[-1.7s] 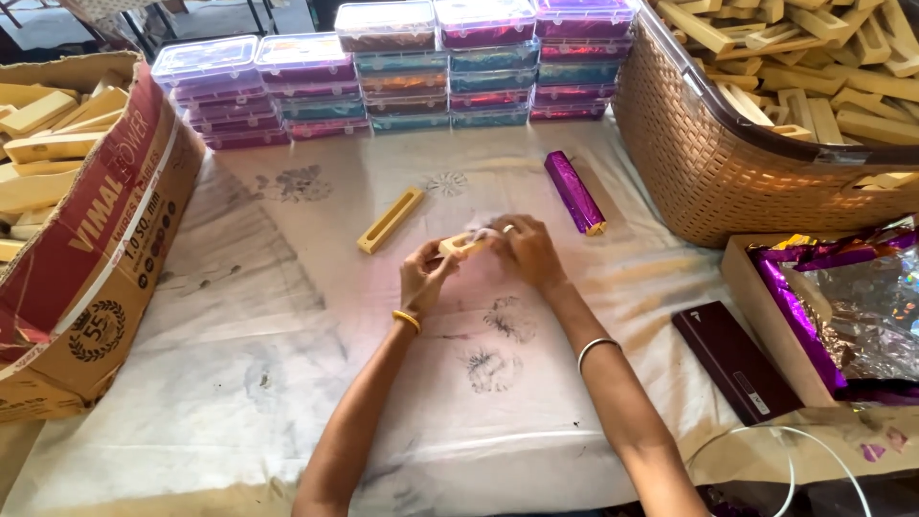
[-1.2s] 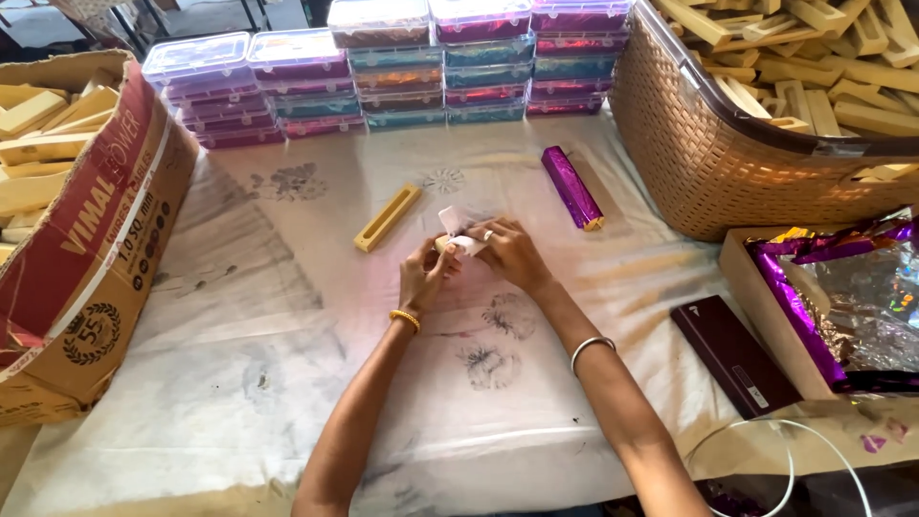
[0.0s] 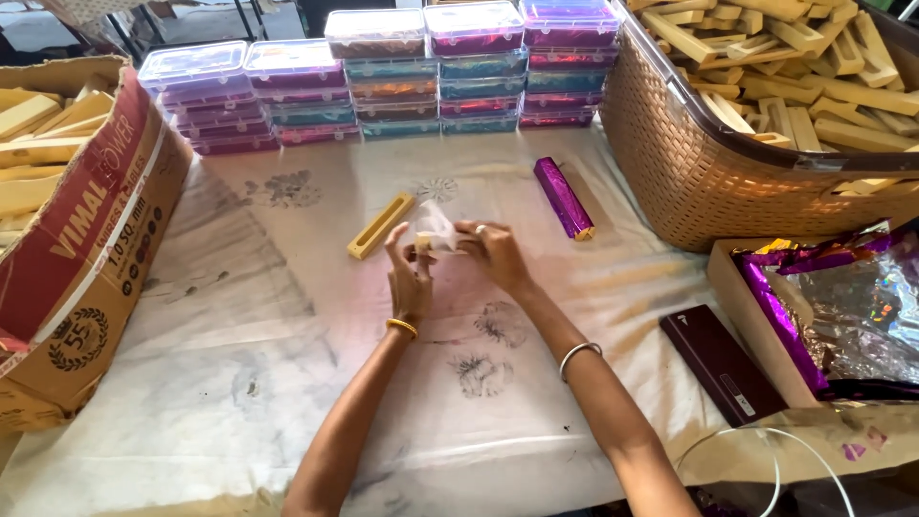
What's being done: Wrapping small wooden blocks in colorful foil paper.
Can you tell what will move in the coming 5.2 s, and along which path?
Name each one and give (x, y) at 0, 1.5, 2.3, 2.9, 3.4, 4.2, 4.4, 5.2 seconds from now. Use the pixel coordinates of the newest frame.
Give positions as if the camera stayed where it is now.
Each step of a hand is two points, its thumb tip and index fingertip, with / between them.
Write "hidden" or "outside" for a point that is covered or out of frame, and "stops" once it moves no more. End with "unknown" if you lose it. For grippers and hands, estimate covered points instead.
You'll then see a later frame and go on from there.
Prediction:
slotted wooden block: (442, 241) (464, 243) (467, 244) (467, 246) (472, 243) (463, 253) stops
small white cloth: (435, 227) (477, 222) (472, 234) (477, 234) (492, 230) (475, 235) (462, 239) (481, 242)
left hand: (426, 247)/(406, 224) (445, 254)/(428, 227) (450, 259)/(441, 227) (451, 259)/(435, 226) (451, 258)/(429, 225) (460, 267)/(447, 231) (456, 267)/(439, 229) (465, 265)/(442, 225)
right hand: (463, 243)/(462, 232) (492, 244)/(480, 222) (487, 244)/(479, 229) (491, 243)/(485, 229) (505, 240)/(495, 227) (489, 249)/(477, 235) (467, 257)/(454, 240) (484, 253)/(479, 244)

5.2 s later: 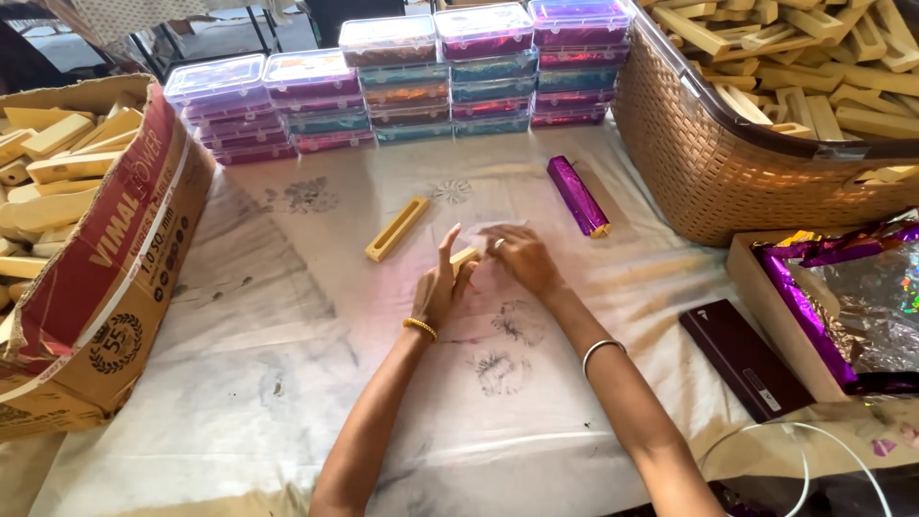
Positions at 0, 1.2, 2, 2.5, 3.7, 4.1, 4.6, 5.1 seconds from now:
slotted wooden block: (468, 258) (489, 265) (438, 236) (491, 246) (476, 241) (498, 230) (490, 226) (471, 219)
small white cloth: (490, 241) (505, 237) (434, 238) (494, 208) (489, 223) (535, 202) (507, 215) (467, 237)
left hand: (474, 264)/(451, 225) (486, 281)/(485, 265) (432, 252)/(447, 255) (484, 268)/(481, 270) (468, 259)/(470, 264) (487, 268)/(490, 265) (484, 268)/(481, 265) (474, 259)/(466, 256)
right hand: (493, 253)/(488, 244) (520, 219)/(514, 234) (448, 249)/(441, 228) (508, 221)/(513, 203) (500, 227)/(487, 216) (521, 216)/(537, 200) (505, 217)/(524, 196) (479, 228)/(473, 227)

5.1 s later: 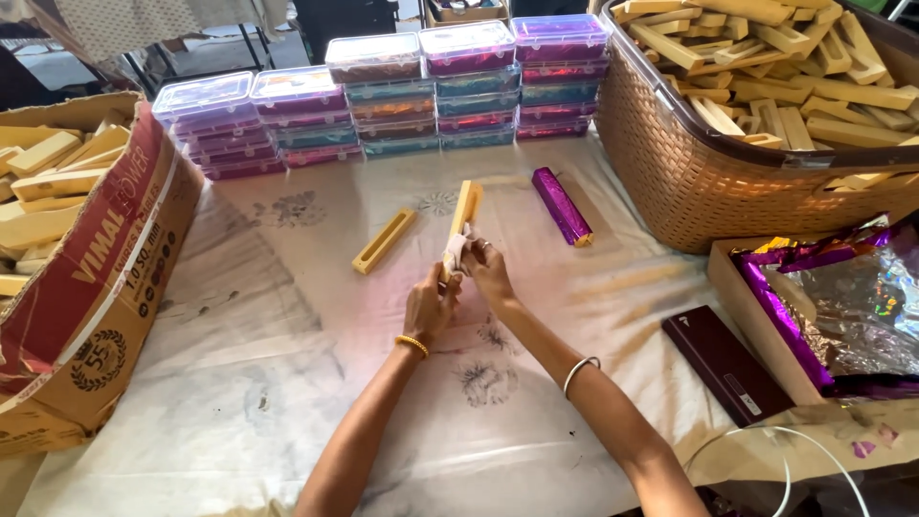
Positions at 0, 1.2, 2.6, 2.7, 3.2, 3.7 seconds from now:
slotted wooden block: (459, 234) (461, 234) (452, 239) (438, 238) (479, 247) (496, 256)
small white cloth: (457, 251) (465, 251) (469, 249) (457, 251) (498, 236) (518, 234)
left hand: (463, 274)/(455, 271) (456, 273)/(449, 267) (470, 283)/(455, 277) (463, 280)/(448, 274) (480, 291)/(468, 284) (489, 300)/(477, 289)
right hand: (468, 242)/(462, 242) (470, 246)/(475, 234) (467, 249)/(480, 225) (459, 256)/(469, 228) (495, 235)/(512, 212) (519, 227)/(528, 207)

